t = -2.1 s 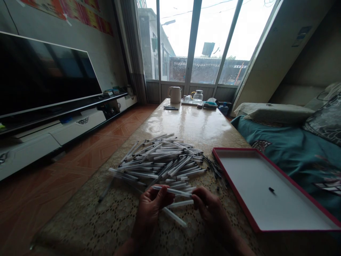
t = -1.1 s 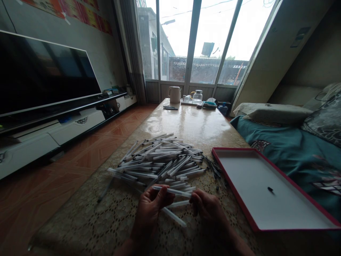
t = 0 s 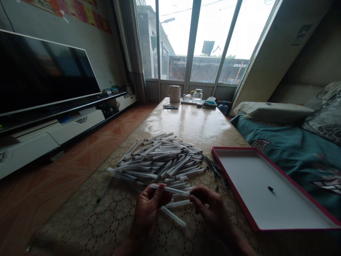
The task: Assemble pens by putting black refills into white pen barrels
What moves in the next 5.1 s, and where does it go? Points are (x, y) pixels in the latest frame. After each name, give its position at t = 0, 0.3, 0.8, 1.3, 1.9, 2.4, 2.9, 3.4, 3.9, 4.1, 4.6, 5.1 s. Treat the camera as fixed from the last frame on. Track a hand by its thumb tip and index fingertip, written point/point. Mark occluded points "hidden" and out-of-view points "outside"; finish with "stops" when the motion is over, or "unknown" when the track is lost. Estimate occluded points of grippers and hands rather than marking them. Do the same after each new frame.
white pen barrel: (170, 190) (154, 183) (183, 206) (187, 210) (186, 212) (185, 209) stops
white pen barrel: hidden hidden hidden hidden hidden (177, 166) (179, 185) (186, 217) (185, 226) (210, 199) (195, 194) (176, 193)
black pen refill: hidden (190, 185) (215, 161) hidden hidden hidden hidden hidden hidden hidden hidden hidden
left hand: (165, 185)/(165, 186) (152, 182)/(150, 182) (181, 208)/(185, 204) (180, 210)/(185, 207) (182, 212)/(185, 211) (164, 196)/(166, 196) (166, 198)/(169, 182) (182, 217)/(175, 221) (174, 219)/(168, 236) (157, 200)/(151, 215) (162, 198)/(164, 192) (168, 188)/(168, 187)
right hand: (191, 197)/(191, 199) (205, 189)/(205, 194) (225, 168)/(227, 168) (264, 185)/(264, 186) (213, 167)/(210, 165) (189, 162)/(184, 164) (199, 192)/(195, 196) (195, 220)/(195, 227) (193, 224)/(201, 231) (211, 206)/(215, 214) (199, 201)/(196, 207) (192, 191)/(191, 201)

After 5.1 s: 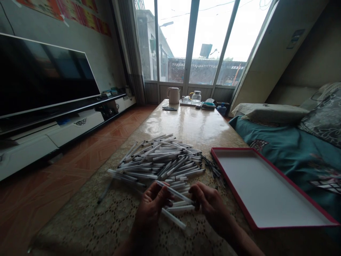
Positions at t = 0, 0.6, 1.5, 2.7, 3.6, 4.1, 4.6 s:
white pen barrel: (175, 193) (170, 188) (171, 189) (171, 188) (169, 187) (157, 182) (165, 187)
black pen refill: hidden hidden hidden hidden hidden (194, 184) (215, 159)
left hand: (168, 188)/(168, 188) (167, 188)/(167, 184) (169, 189)/(169, 187) (170, 189)/(170, 187) (167, 186)/(166, 185) (155, 183)/(154, 180) (163, 186)/(160, 184)
right hand: (191, 190)/(190, 201) (191, 196)/(190, 209) (191, 195)/(191, 201) (193, 196)/(192, 199) (194, 193)/(194, 196) (210, 188)/(211, 195) (221, 161)/(223, 161)

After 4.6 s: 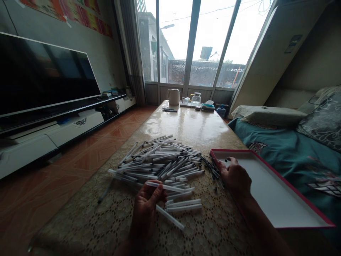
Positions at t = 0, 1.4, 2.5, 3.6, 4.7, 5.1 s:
white pen barrel: (165, 187) (172, 190) hidden hidden hidden hidden
white pen barrel: (190, 174) (188, 176) (186, 227) (177, 196) (170, 189) (170, 189)
left hand: (164, 186)/(161, 184) (166, 189)/(164, 182) (177, 219)/(168, 239) (179, 200)/(180, 197) (168, 188)/(166, 187) (167, 188)/(166, 187)
right hand: (220, 162)/(223, 162) (202, 177)/(199, 180) (193, 225)/(200, 231) (181, 202)/(183, 210) (189, 198)/(189, 201) (190, 197)/(188, 199)

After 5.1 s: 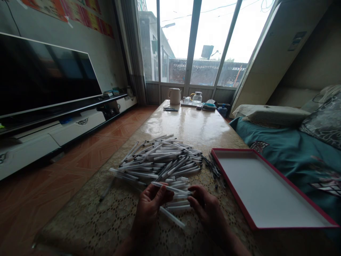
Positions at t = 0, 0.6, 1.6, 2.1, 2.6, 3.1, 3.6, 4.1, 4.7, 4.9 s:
white pen barrel: (171, 188) (171, 188) (172, 189) (170, 188) (171, 189) (178, 194) hidden hidden hidden hidden
white pen barrel: hidden hidden hidden hidden hidden hidden hidden (175, 171) (178, 183) (182, 205)
left hand: (168, 187)/(167, 186) (168, 187)/(167, 186) (168, 187)/(167, 187) (165, 185)/(164, 185) (169, 189)/(163, 189) (175, 203)/(180, 203) (172, 199)/(177, 198) (166, 193)/(169, 190) (169, 196)/(170, 182) (179, 209)/(180, 198)
right hand: (191, 196)/(189, 198) (193, 196)/(192, 204) (192, 196)/(190, 205) (193, 197)/(192, 199) (228, 170)/(228, 175) (218, 169)/(221, 169) (190, 169)/(185, 168) (184, 168)/(181, 167) (192, 188)/(190, 192) (191, 209)/(194, 215)

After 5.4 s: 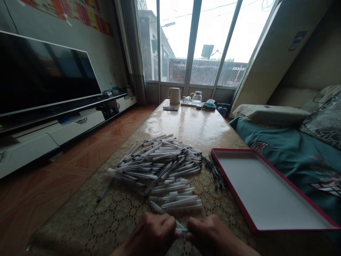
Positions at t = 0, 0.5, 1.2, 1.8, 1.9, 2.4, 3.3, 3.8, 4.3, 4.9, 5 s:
white pen barrel: (182, 231) (203, 196) (179, 196) (168, 189) stops
left hand: (178, 232)/(171, 240) (158, 195)/(160, 194) (181, 202)/(182, 195) (166, 187)/(167, 186) stops
right hand: (187, 234)/(196, 242) (208, 203)/(208, 210) (185, 203)/(187, 212) (189, 196)/(190, 209) (189, 197)/(191, 210) (188, 200)/(188, 202) (190, 196)/(189, 203) (191, 196)/(189, 206) (191, 197)/(189, 199) (192, 197)/(189, 204) (192, 197)/(189, 203)

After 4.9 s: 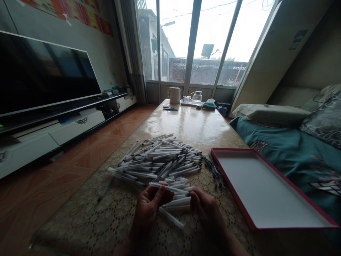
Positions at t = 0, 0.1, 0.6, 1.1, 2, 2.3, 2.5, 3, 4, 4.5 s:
white pen barrel: (168, 188) (168, 188) (168, 188) (163, 184) (153, 181) (163, 186) (171, 190) hidden hidden hidden
white pen barrel: hidden hidden hidden hidden hidden hidden hidden hidden (180, 183) (179, 209)
black pen refill: hidden hidden hidden (187, 188) (203, 182) (211, 155) (208, 160) hidden hidden hidden
left hand: (168, 187)/(167, 186) (167, 187)/(166, 186) (168, 187)/(167, 186) (160, 184)/(160, 183) (151, 182)/(146, 182) (161, 186)/(156, 185) (169, 192)/(166, 190) (174, 185)/(178, 181) (171, 186)/(173, 187) (173, 210)/(169, 215)
right hand: (192, 196)/(189, 202) (192, 196)/(189, 202) (190, 196)/(187, 198) (195, 192)/(193, 191) (212, 186)/(210, 190) (218, 162)/(219, 162) (212, 168)/(211, 165) (206, 180)/(204, 182) (194, 190)/(189, 180) (185, 215)/(190, 222)

